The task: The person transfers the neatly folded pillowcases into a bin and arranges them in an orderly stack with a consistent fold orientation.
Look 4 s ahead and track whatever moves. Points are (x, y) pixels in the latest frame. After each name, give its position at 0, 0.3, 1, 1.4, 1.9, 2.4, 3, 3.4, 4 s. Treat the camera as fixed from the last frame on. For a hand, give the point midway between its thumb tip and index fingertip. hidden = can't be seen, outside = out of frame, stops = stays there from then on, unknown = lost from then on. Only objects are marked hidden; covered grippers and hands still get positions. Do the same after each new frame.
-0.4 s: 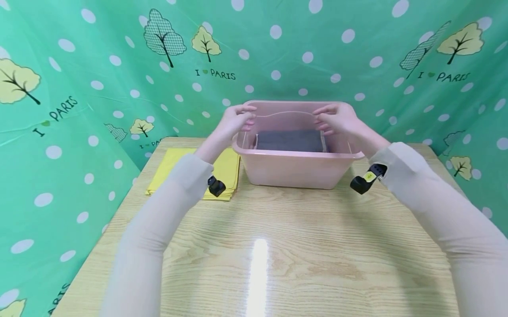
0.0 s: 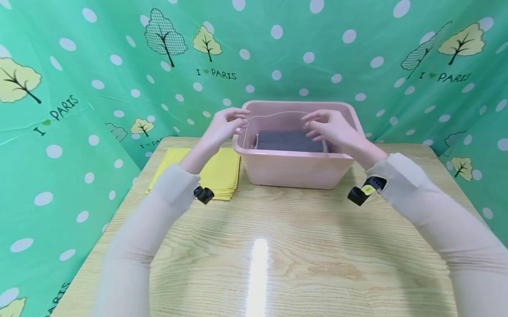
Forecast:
left hand: (244, 115) (235, 122) (216, 147) (204, 158) (187, 164) (176, 168) (165, 170) (161, 168) (157, 167)
right hand: (303, 121) (294, 127) (271, 149) (255, 164) (241, 175) (236, 180) (232, 180) (228, 177) (227, 175)

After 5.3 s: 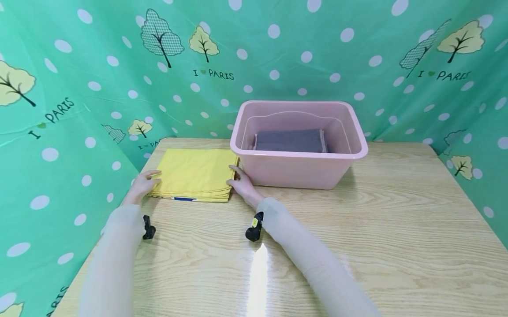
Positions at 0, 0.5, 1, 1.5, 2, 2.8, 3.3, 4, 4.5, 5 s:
folded yellow pillowcase: (194, 173) (194, 173) (193, 176) (192, 178) (191, 183) (186, 188) (179, 182) (177, 171) (191, 159) (207, 151)
left hand: (154, 175) (153, 176) (152, 180) (151, 186) (150, 191) (143, 191) (130, 184) (122, 176) (133, 165) (151, 152)
right hand: (224, 173) (221, 174) (219, 176) (222, 180) (224, 182) (218, 180) (213, 173) (215, 161) (231, 151) (250, 143)

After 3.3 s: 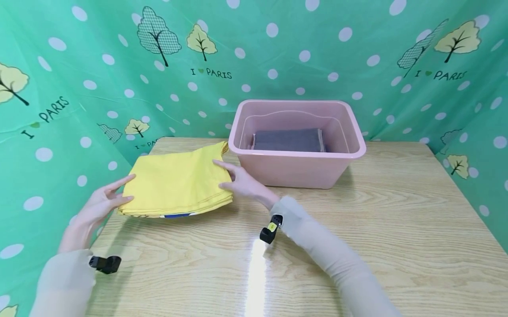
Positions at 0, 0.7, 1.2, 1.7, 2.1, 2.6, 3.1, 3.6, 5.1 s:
folded yellow pillowcase: (177, 182) (175, 171) (189, 159) (206, 150) (223, 142) (242, 137) (263, 130) (280, 126) (296, 122)
left hand: (126, 185) (119, 176) (130, 165) (148, 152) (166, 142) (188, 133) (210, 123) (227, 116) (245, 112)
right hand: (211, 173) (213, 161) (230, 151) (249, 143) (267, 137) (287, 130) (307, 121) (324, 113) (339, 107)

